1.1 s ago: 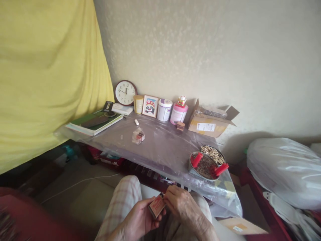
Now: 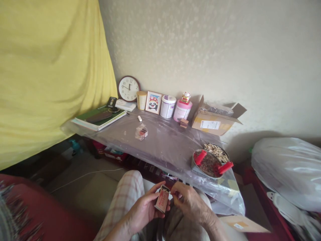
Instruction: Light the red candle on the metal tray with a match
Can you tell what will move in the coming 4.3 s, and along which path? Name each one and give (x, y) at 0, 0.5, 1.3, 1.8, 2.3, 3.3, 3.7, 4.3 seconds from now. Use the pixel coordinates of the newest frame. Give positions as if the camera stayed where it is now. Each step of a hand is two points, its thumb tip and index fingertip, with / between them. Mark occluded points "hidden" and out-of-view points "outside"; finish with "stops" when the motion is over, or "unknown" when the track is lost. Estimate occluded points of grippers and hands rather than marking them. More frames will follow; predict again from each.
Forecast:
small red-printed matchbox: (162, 199) (165, 203) (163, 198) (162, 197) (163, 197) (166, 183) (176, 176) (178, 174)
wooden matchstick: hidden hidden (171, 190) (181, 184) (179, 192) (178, 181) (184, 176) (185, 172)
left hand: (160, 191)/(164, 183) (162, 194)/(168, 184) (160, 191)/(163, 179) (159, 190)/(162, 178) (161, 193)/(163, 179) (161, 178)/(164, 175) (174, 177)/(174, 171) (176, 174)/(177, 172)
right hand: (178, 197)/(171, 198) (175, 192)/(167, 196) (175, 192)/(171, 189) (181, 186)/(179, 190) (183, 185)/(183, 187) (190, 181)/(187, 182) (189, 182)/(186, 180) (190, 181)/(187, 178)

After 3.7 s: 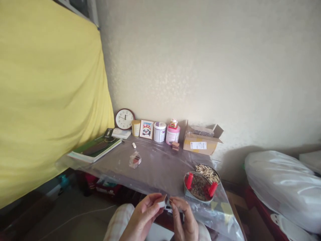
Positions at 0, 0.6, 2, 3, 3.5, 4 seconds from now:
small red-printed matchbox: (162, 202) (163, 198) (156, 201) (157, 198) stops
wooden matchstick: (170, 200) (170, 196) (199, 185) (195, 176) (194, 176) hidden
left hand: (159, 202)/(161, 197) (161, 198)/(162, 196) (151, 201)/(155, 200) (153, 198)/(155, 198) stops
right hand: (174, 206)/(172, 205) (174, 204)/(170, 202) (203, 190)/(202, 190) (198, 180)/(198, 182) (197, 178)/(197, 180) unknown

